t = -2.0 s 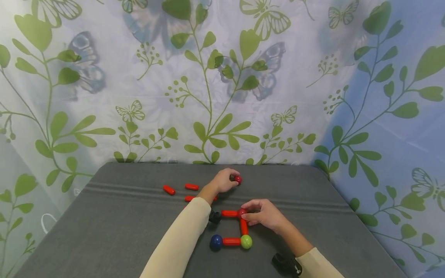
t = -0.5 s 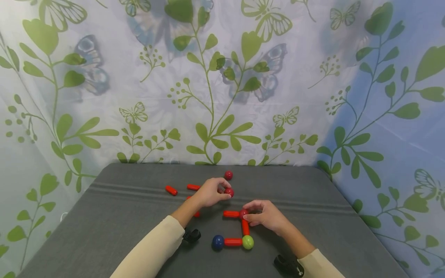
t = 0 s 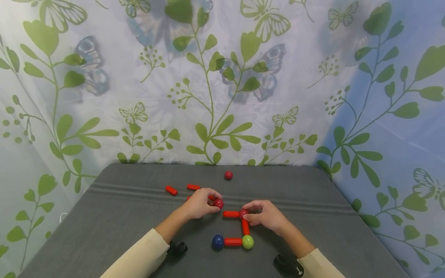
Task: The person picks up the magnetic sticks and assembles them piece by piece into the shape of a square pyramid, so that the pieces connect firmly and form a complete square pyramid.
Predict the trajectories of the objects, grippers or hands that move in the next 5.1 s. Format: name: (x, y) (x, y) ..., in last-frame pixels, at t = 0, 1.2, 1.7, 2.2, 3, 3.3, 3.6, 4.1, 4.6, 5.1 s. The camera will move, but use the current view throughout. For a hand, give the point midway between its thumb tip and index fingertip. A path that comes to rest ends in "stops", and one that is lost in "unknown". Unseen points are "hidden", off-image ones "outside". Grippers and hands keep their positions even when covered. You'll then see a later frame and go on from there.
red magnetic ball: (218, 204) (218, 214) stops
red magnetic stick: hidden hidden hidden (193, 212) (194, 212) (198, 210) (204, 214) (208, 221) (212, 222) (216, 223)
left hand: (223, 206) (221, 217) (208, 213) (198, 213) (200, 215) (203, 214) (208, 216) (214, 219) (217, 219) (219, 221)

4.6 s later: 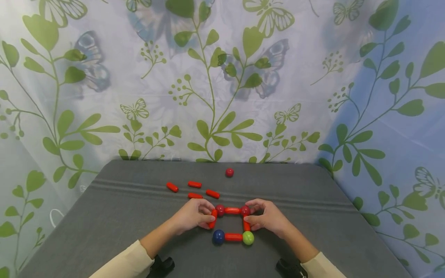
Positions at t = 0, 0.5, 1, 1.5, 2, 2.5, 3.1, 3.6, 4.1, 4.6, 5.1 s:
left hand: (218, 216) (221, 218) (221, 219) (221, 220) (222, 221) (213, 216) (184, 187) (175, 182) (178, 188) (179, 192) (184, 193)

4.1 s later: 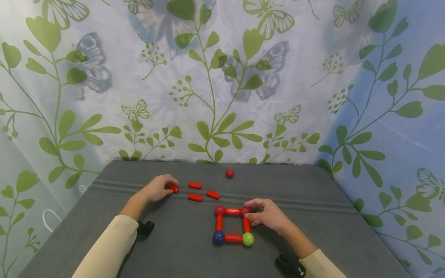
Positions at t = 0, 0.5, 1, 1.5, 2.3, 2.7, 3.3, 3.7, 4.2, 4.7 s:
red magnetic stick: (219, 222) (219, 222) (219, 222) (219, 222) hidden hidden (220, 219) (219, 224) (228, 228) (226, 227)
red magnetic stick: (172, 188) (174, 190) (179, 191) (202, 201) (220, 222) (221, 227) (220, 228) (226, 229) (241, 228) (238, 228)
left hand: (178, 189) (179, 193) (185, 194) (206, 202) (224, 224) (224, 228) (226, 212) (222, 215) (221, 221) (218, 217)
right hand: (247, 212) (247, 212) (246, 211) (246, 211) (247, 211) (247, 212) (250, 232) (253, 233) (254, 217) (254, 219)

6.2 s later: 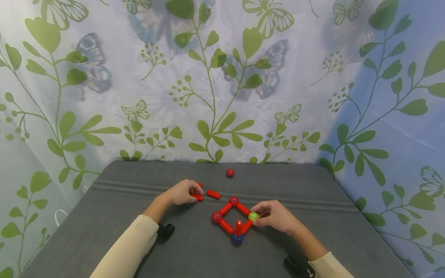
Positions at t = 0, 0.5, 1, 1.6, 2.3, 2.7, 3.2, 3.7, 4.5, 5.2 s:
red magnetic ball: (216, 218) (216, 218) (216, 218) (216, 218) (216, 218) (216, 218) (216, 218) (216, 218) (219, 220) (226, 232)
red magnetic stick: (226, 227) (226, 227) (226, 227) (226, 227) (226, 227) (226, 227) (226, 227) (226, 227) (229, 226) (238, 228)
red magnetic stick: (238, 228) (238, 228) (238, 228) (238, 228) (238, 228) (238, 228) (238, 228) (238, 228) (242, 224) (252, 216)
red magnetic stick: (197, 197) (197, 197) (198, 195) (202, 197) (207, 200) (211, 203) (217, 205) (218, 207) (218, 210) (226, 223)
left hand: (202, 198) (202, 198) (203, 197) (206, 198) (212, 200) (215, 202) (221, 205) (222, 208) (221, 218) (226, 233)

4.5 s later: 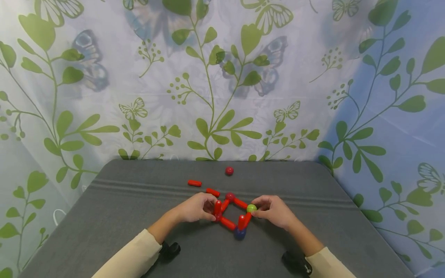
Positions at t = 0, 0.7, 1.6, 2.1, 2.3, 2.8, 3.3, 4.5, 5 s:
red magnetic ball: (218, 218) (225, 230) (232, 234) stops
red magnetic stick: (228, 224) (238, 226) (243, 224) stops
red magnetic stick: (241, 222) (251, 214) (252, 208) stops
red magnetic stick: (218, 208) (225, 221) (233, 223) stops
left hand: (220, 216) (226, 231) (221, 213) (205, 189) (202, 185) stops
right hand: (255, 211) (253, 223) (253, 217) stops

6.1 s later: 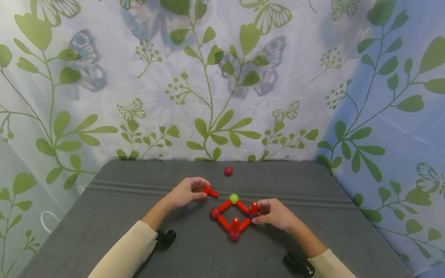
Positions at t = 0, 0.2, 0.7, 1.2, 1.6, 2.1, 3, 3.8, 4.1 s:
red magnetic ball: (234, 236) (234, 236) (234, 236) (234, 236) (234, 236) (234, 236) (225, 230) (235, 236) (235, 235)
red magnetic stick: (245, 225) (245, 225) (245, 225) (245, 225) (245, 225) (245, 225) (246, 210) (244, 207) (244, 207)
red magnetic stick: (254, 209) (254, 209) (254, 209) (254, 209) (254, 209) (254, 209) (244, 193) (237, 192) (236, 192)
red magnetic stick: (236, 225) (236, 225) (236, 225) (236, 225) (236, 225) (236, 225) (226, 222) (237, 225) (237, 225)
red magnetic stick: (206, 192) (206, 192) (209, 197) (213, 201) (216, 203) (216, 205) (253, 216) (255, 209) (255, 208)
left hand: (211, 191) (211, 194) (214, 198) (217, 202) (220, 203) (221, 209) (227, 232) (228, 217) (219, 200)

